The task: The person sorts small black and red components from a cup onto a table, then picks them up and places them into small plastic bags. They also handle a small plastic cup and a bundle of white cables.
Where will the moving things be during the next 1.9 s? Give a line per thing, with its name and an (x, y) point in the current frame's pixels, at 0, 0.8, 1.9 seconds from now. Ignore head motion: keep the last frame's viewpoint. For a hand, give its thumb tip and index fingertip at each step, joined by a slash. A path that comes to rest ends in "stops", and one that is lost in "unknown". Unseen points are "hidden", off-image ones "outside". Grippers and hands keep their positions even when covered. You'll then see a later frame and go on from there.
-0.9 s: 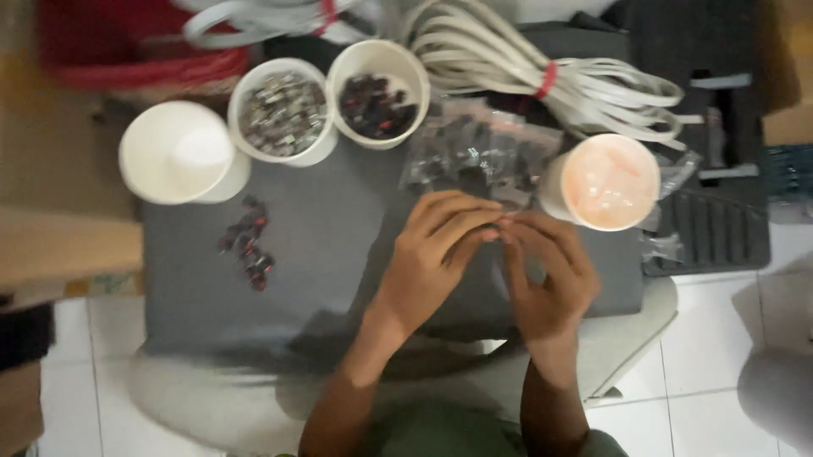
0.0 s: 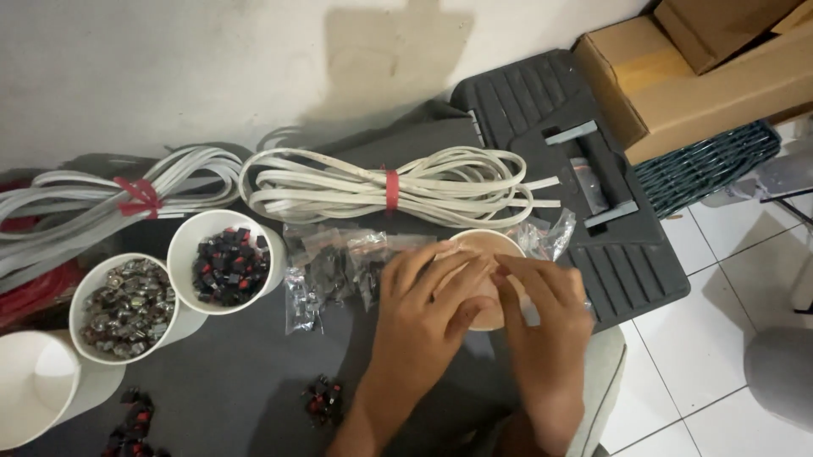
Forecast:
small clear plastic zip bag: (485, 270) (236, 416) (248, 442)
left hand: (490, 300)/(488, 259) (244, 381)/(228, 374) outside/(278, 388)
right hand: (503, 275)/(498, 259) (230, 413)/(229, 380) (260, 413)/(256, 423)

